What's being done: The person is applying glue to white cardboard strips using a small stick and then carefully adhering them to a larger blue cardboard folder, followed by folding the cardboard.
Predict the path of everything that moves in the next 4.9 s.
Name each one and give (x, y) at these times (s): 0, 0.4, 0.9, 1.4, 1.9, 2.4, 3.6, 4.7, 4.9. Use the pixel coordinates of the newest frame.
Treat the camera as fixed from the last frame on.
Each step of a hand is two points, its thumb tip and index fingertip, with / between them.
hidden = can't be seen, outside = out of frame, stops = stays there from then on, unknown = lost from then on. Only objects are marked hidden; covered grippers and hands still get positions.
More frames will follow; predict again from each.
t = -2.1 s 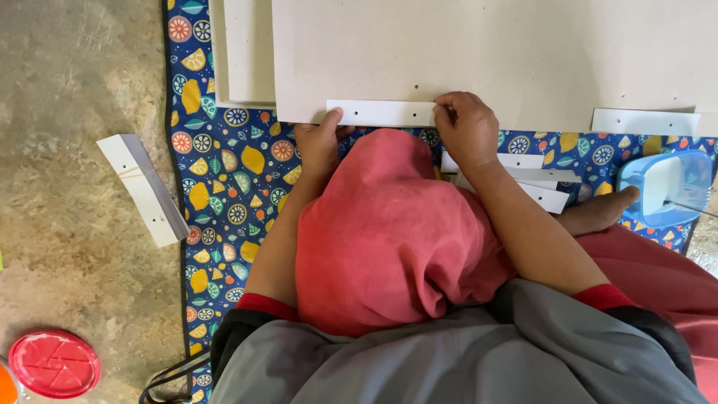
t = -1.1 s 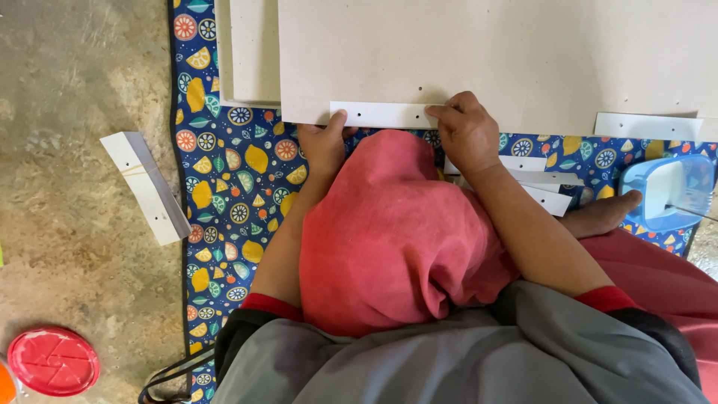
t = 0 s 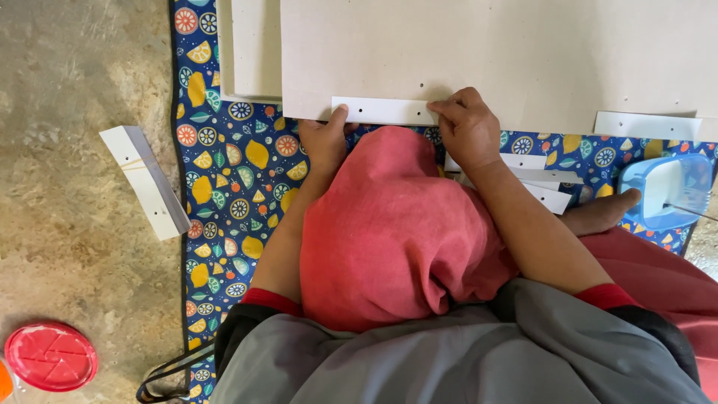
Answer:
large navy POLO cardboard sheet with beige inside: (504, 57) (503, 58) (504, 55) (508, 55) (508, 52) (510, 48) (523, 49) (598, 92) (593, 52)
left hand: (342, 106)/(321, 98) (342, 106)/(320, 98) (342, 107)/(323, 100) (344, 109)/(325, 102) (351, 109)/(323, 102) (354, 107)/(327, 101) (360, 108)/(331, 98) (402, 95)/(406, 87) (398, 81)/(396, 101)
right hand: (443, 109)/(429, 108) (442, 110)/(429, 108) (432, 115)/(430, 106) (419, 114)/(405, 109) (411, 119)/(407, 114) (405, 125)/(405, 109) (415, 123)/(420, 102) (558, 97)/(549, 96) (467, 118)/(454, 116)

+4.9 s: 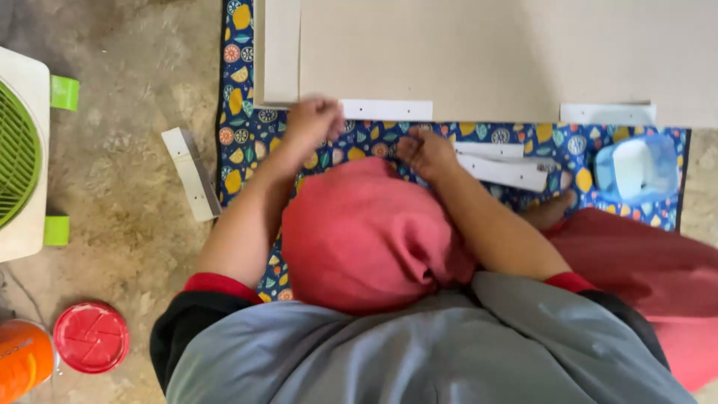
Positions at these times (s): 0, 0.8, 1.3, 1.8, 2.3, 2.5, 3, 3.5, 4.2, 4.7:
large navy POLO cardboard sheet with beige inside: (507, 56) (476, 65) (474, 76) (472, 74) (471, 73) (472, 72) (473, 72) (470, 71) (476, 65) (481, 60)
left hand: (341, 105)/(343, 120) (342, 123)/(334, 119) (354, 126)/(346, 127) (355, 129)/(346, 125) (353, 129)/(346, 126) (358, 130)/(351, 129) (364, 132)/(352, 130) (361, 129)/(348, 131) (348, 127)/(348, 131) (335, 120)/(327, 119)
right hand: (424, 130)/(413, 131) (411, 111)/(405, 125) (400, 117)/(402, 124) (417, 113)/(400, 122) (389, 121)/(391, 130) (388, 122)/(392, 129) (390, 121)/(391, 130) (399, 140)/(395, 117) (394, 138)/(380, 120) (393, 146)/(382, 116)

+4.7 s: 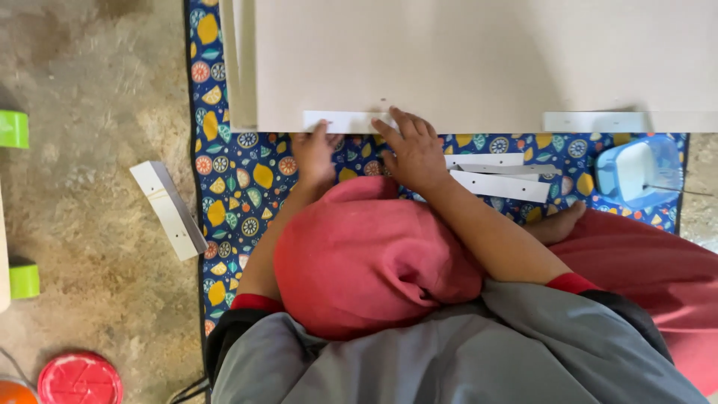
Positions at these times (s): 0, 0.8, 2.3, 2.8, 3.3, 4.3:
large navy POLO cardboard sheet with beige inside: (480, 62) (513, 78) (597, 89) (570, 80) (516, 37) (471, 34)
left hand: (321, 121)/(311, 118) (297, 103)/(285, 104) (439, 98)/(446, 83) (500, 108)/(505, 100) (282, 106)/(272, 94) (216, 137)/(177, 125)
right hand: (386, 152)/(375, 120) (450, 167)/(446, 150) (518, 104)/(506, 79) (545, 90)/(538, 90) (620, 100)/(628, 88) (678, 124)/(685, 127)

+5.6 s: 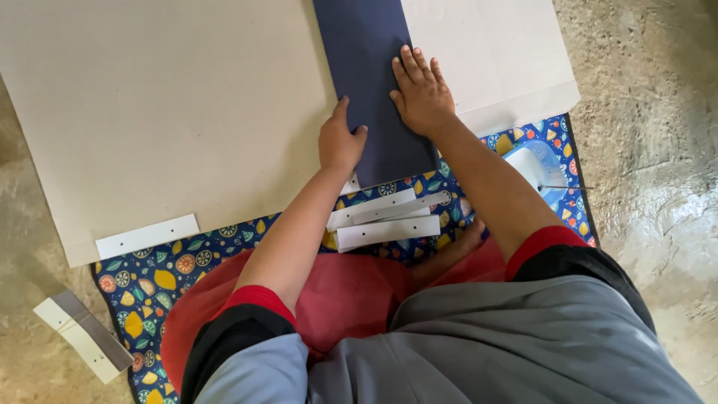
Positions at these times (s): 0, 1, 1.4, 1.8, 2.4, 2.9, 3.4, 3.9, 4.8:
large navy POLO cardboard sheet with beige inside: (224, 107) (230, 106) (230, 106) (234, 108) (237, 101) (236, 96) (237, 92) (237, 87) (234, 94)
left hand: (360, 130)/(344, 99) (404, 144)/(395, 105) (403, 146)/(395, 107) (402, 145)/(395, 108) (411, 150)/(412, 108) (429, 139)/(425, 104) (429, 135)/(437, 102) (434, 138)/(443, 102) (440, 148)/(428, 90)
right hand: (395, 90)/(399, 57) (408, 65)/(406, 43) (449, 123)/(456, 129) (450, 152)/(460, 145) (442, 106)/(455, 105) (446, 116)/(441, 112) (442, 129)/(452, 121) (448, 134)/(456, 120) (455, 85)/(440, 91)

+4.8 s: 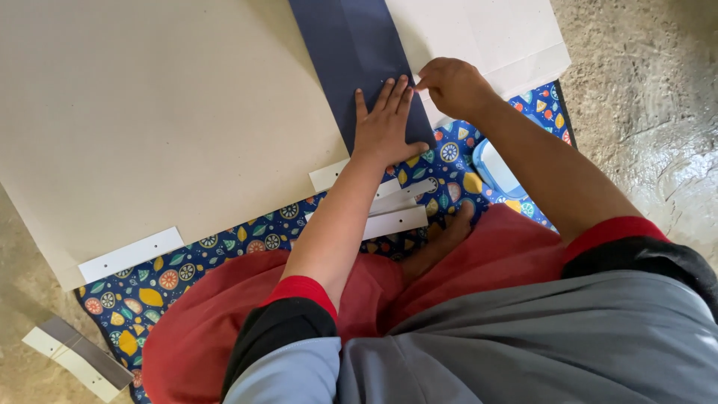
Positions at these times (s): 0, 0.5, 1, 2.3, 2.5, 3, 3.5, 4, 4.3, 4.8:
large navy POLO cardboard sheet with beige inside: (202, 110) (205, 108) (199, 103) (291, 169) (284, 187) (264, 219) (264, 245) (260, 228) (263, 213) (269, 198)
left hand: (425, 148)/(407, 89) (423, 145)/(407, 86) (430, 151)/(409, 82) (284, 255)/(297, 205) (231, 283)/(243, 242) (230, 262)/(215, 248) (197, 280)/(197, 277) (142, 280)/(145, 279) (116, 271)/(123, 280) (125, 265)/(133, 272)
right hand: (435, 83)/(420, 90) (458, 124)/(433, 120) (435, 128)/(441, 131) (347, 167)/(335, 141) (321, 184)/(320, 174) (257, 239)/(254, 229) (296, 237)/(303, 219) (336, 196)/(346, 184) (357, 177)/(365, 167) (434, 100)/(439, 104)

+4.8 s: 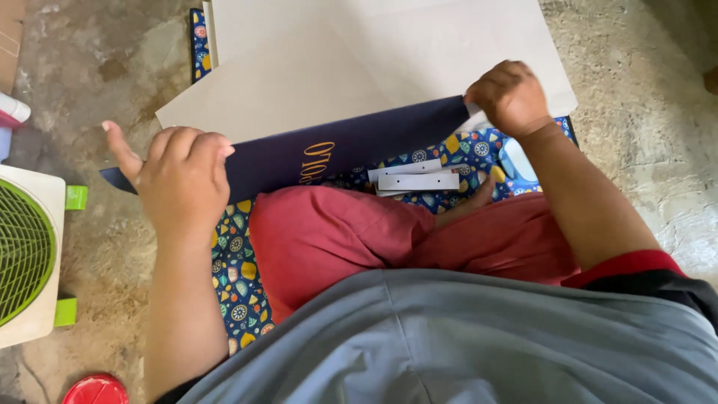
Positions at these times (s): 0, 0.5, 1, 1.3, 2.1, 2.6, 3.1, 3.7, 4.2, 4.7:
large navy POLO cardboard sheet with beige inside: (325, 135) (353, 106) (367, 98) (356, 89) (352, 102) (403, 83) (435, 103) (442, 105) (443, 104) (439, 84)
left hand: (224, 145)/(228, 150) (349, 113)/(352, 113) (244, 165)/(211, 144) (219, 195)/(226, 198) (213, 154)/(209, 156) (422, 110)/(416, 103) (370, 130)/(361, 140) (391, 129)/(373, 137) (383, 127)/(376, 132) (409, 116)/(397, 121)
right hand: (468, 96)/(471, 99) (453, 67)/(479, 36) (478, 92)/(491, 18) (498, 90)/(515, 28) (355, 190)/(349, 171) (390, 130)/(410, 115) (464, 142)/(485, 153) (457, 148)/(473, 158) (463, 145)/(493, 160) (423, 162)/(422, 145)

